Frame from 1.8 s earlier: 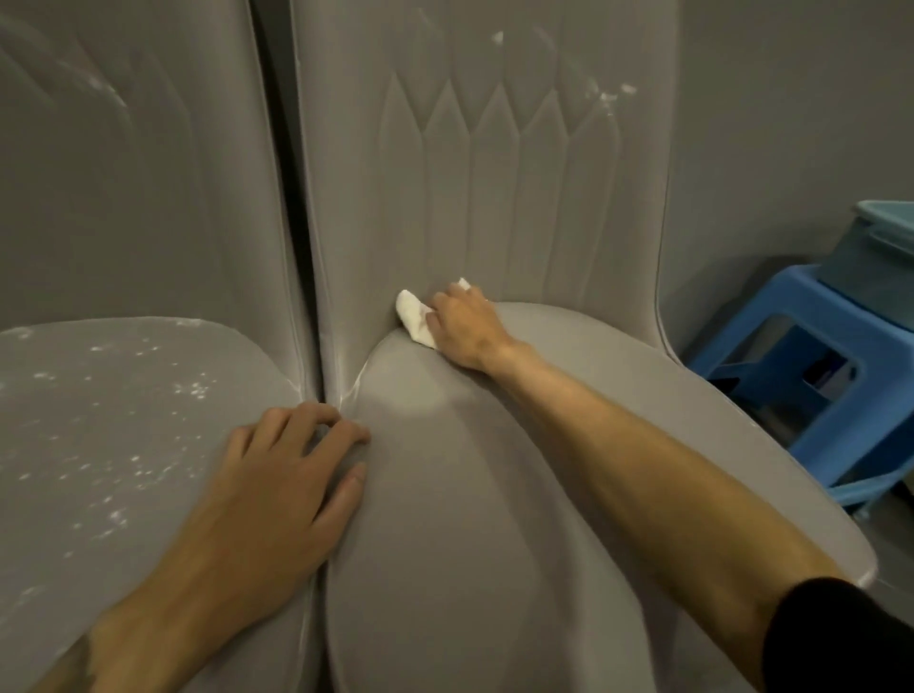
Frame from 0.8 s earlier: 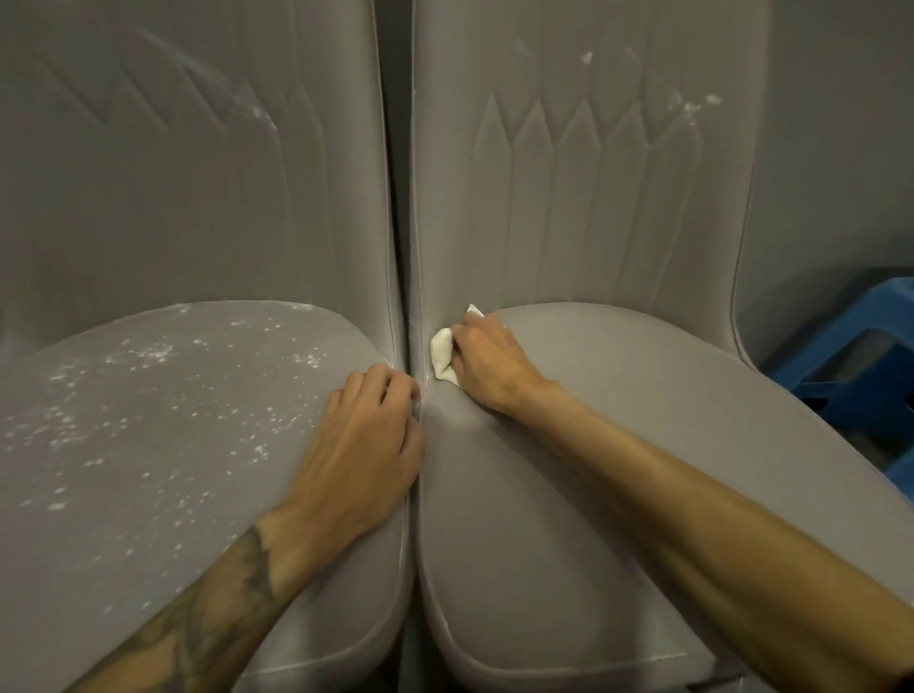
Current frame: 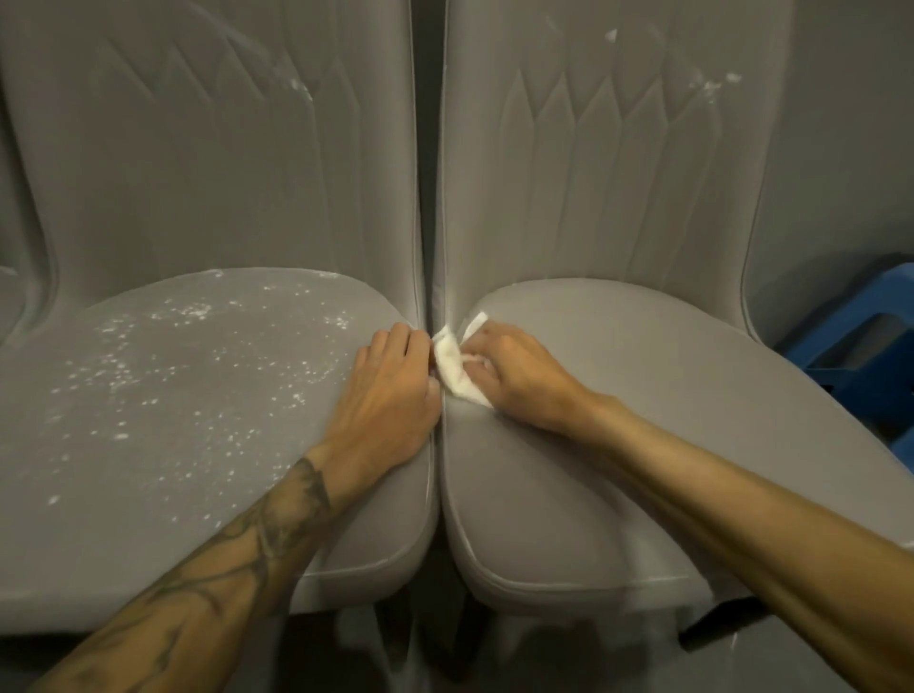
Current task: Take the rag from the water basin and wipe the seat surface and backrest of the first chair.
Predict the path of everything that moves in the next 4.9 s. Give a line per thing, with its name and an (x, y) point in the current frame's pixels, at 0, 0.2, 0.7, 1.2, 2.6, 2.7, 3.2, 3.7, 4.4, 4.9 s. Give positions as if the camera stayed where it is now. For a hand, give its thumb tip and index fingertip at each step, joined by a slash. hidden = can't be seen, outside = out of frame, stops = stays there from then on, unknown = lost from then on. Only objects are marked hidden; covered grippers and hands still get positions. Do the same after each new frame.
white cleaning rag: (460, 360) (460, 388) (515, 648) (483, 360) (529, 246) (565, 204) (713, 106) (710, 77) (713, 6) (714, 35)
left hand: (419, 374)/(426, 370) (422, 372)/(429, 365) (442, 363)/(435, 354) (451, 302)/(456, 334) (480, 219)/(485, 154) (490, 190)/(488, 120) (506, 116)/(493, 53) stops
right hand: (474, 367)/(481, 380) (470, 388)/(479, 397) (513, 649)/(487, 626) (473, 348)/(466, 377) (544, 227)/(545, 228) (583, 188)/(583, 189) (704, 100)/(712, 94) (690, 74)/(695, 65) outside (703, 27)/(713, 21)

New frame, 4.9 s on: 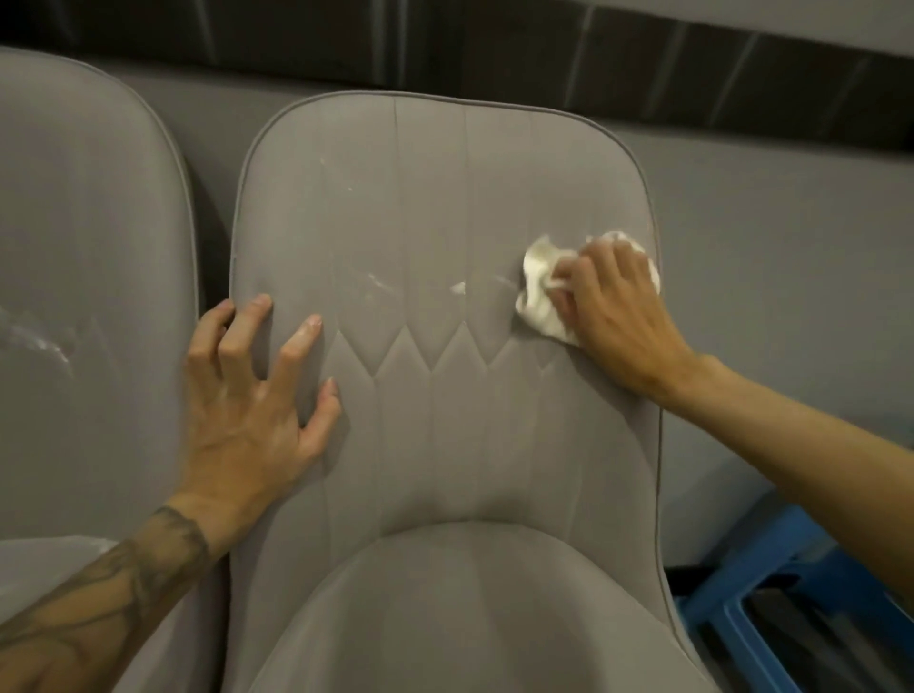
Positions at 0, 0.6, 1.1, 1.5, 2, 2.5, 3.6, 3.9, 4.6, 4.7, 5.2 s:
white cleaning rag: (576, 286) (574, 287) (568, 318) (546, 396) (548, 405) (534, 224) (483, 302) (511, 238) (478, 484) (485, 406) (471, 266)
right hand: (561, 280)/(574, 270) (555, 284)/(568, 276) (553, 315)/(561, 307) (536, 399)/(535, 388) (528, 406)/(537, 393) (520, 210)/(537, 205) (476, 292)/(486, 290) (509, 225)/(522, 226) (472, 488)/(464, 471) (470, 412)/(469, 397) (457, 263)/(470, 250)

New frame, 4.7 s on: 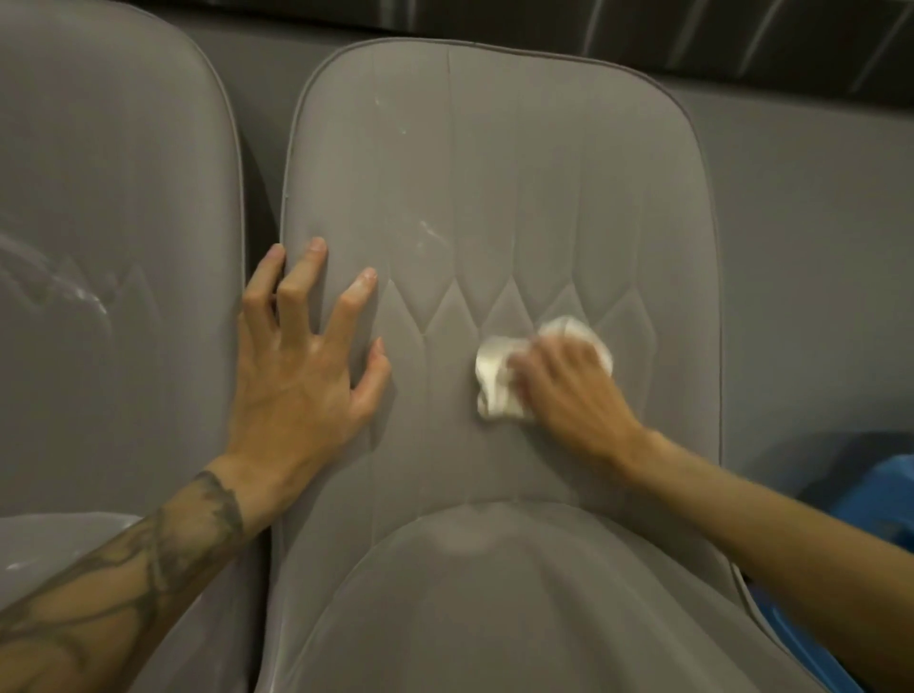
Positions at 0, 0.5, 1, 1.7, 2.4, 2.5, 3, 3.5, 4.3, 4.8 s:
white cleaning rag: (531, 372) (521, 218) (519, 141) (478, 203) (472, 261) (463, 374) (456, 451) (452, 437) (404, 114) (369, 192)
right hand: (516, 378)/(515, 362) (508, 215)/(519, 203) (510, 126)/(532, 126) (464, 186)/(482, 179) (467, 250)/(477, 248) (444, 375)/(447, 366) (436, 451)/(437, 436) (433, 439)/(432, 418) (393, 95)/(413, 90) (369, 188)/(379, 184)

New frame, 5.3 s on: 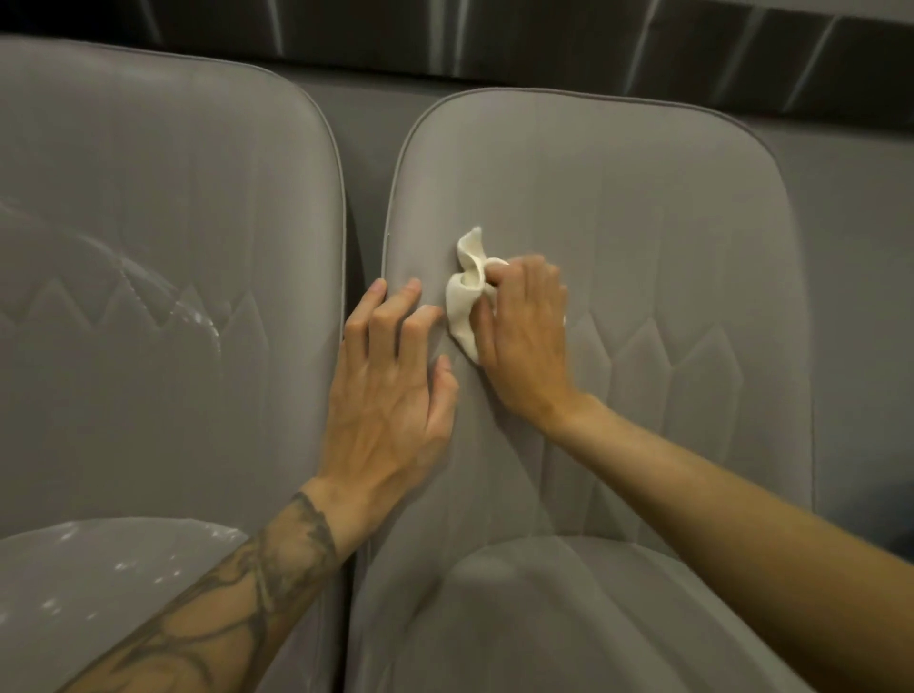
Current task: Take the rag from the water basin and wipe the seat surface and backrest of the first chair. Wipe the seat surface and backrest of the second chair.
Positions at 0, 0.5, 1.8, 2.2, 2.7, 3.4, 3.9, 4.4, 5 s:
white cleaning rag: (486, 297) (475, 358) (476, 416) (399, 176) (375, 339) (397, 335) (387, 675) outside outside
left hand: (437, 363)/(431, 312) (411, 358)/(390, 292) (398, 355)/(390, 292) (378, 352)/(364, 299) (353, 378)/(337, 315) (339, 479)/(320, 390) (299, 604)/(309, 503) (270, 668)/(292, 586) (44, 683)/(102, 626)
right hand: (480, 289)/(486, 285) (458, 351)/(462, 329) (454, 413)/(462, 408) (395, 165)/(411, 147) (373, 324)/(390, 307) (394, 318)/(413, 311) (368, 655)/(384, 632) outside outside/(218, 648)

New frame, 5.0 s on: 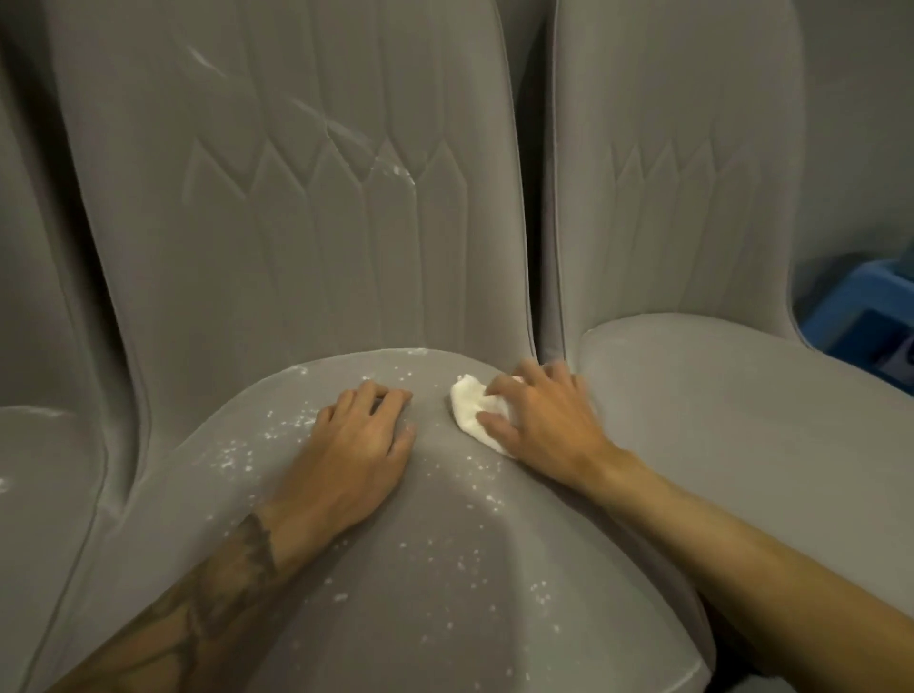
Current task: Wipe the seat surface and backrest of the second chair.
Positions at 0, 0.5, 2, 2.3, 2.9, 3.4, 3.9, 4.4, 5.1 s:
white cleaning rag: (486, 412) (460, 378) (400, 376) (401, 377) (412, 424) (480, 422) (483, 416) (455, 414) (422, 395)
left hand: (405, 420)/(407, 395) (312, 429)/(313, 405) (249, 452)/(258, 435) (252, 457)/(259, 439) (257, 452)/(266, 424) stops
right hand: (484, 410)/(488, 389) (465, 369)/(475, 359) (393, 368)/(412, 358) (396, 370)/(413, 359) (412, 425)/(423, 407) (477, 420)/(483, 403) (482, 411)/(495, 393) (452, 411)/(471, 397) (423, 393)/(438, 379)

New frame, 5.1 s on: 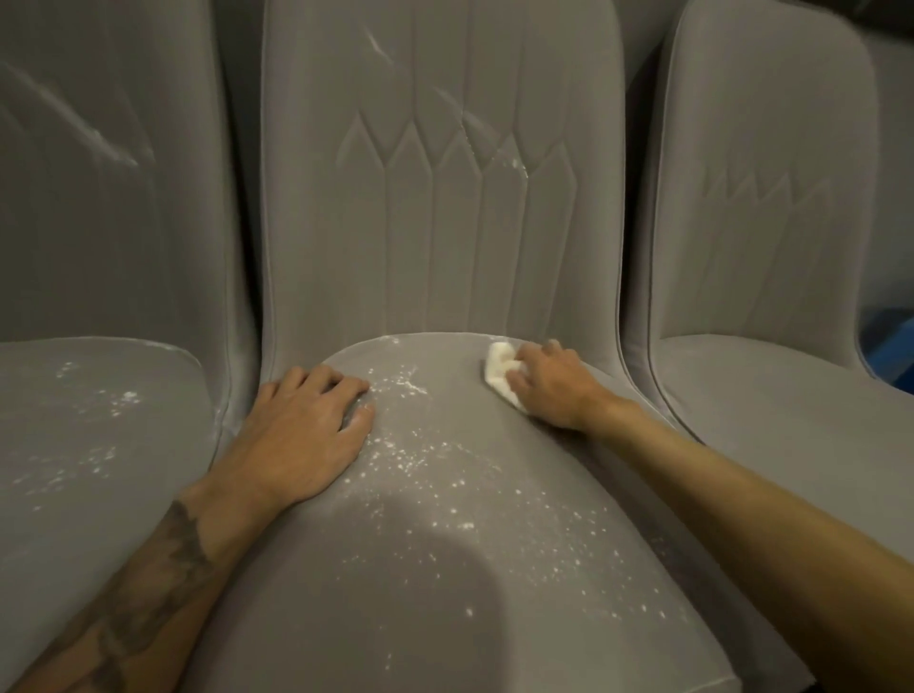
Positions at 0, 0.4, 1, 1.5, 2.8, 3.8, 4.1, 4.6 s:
white cleaning rag: (510, 373) (554, 388) (573, 426) (589, 468) (648, 483) (552, 564) (606, 543) (499, 595)
left hand: (367, 398)/(368, 380) (369, 398)/(369, 378) (368, 399)/(368, 378) (368, 400)/(367, 380) (319, 476)/(333, 432) (323, 469)/(329, 437) stops
right hand: (514, 369)/(524, 361) (556, 385)/(563, 376) (575, 424)/(578, 415) (588, 461)/(587, 453) (656, 476)/(663, 469) (559, 554)/(564, 542) (608, 533)/(612, 517) (502, 595)/(507, 573)

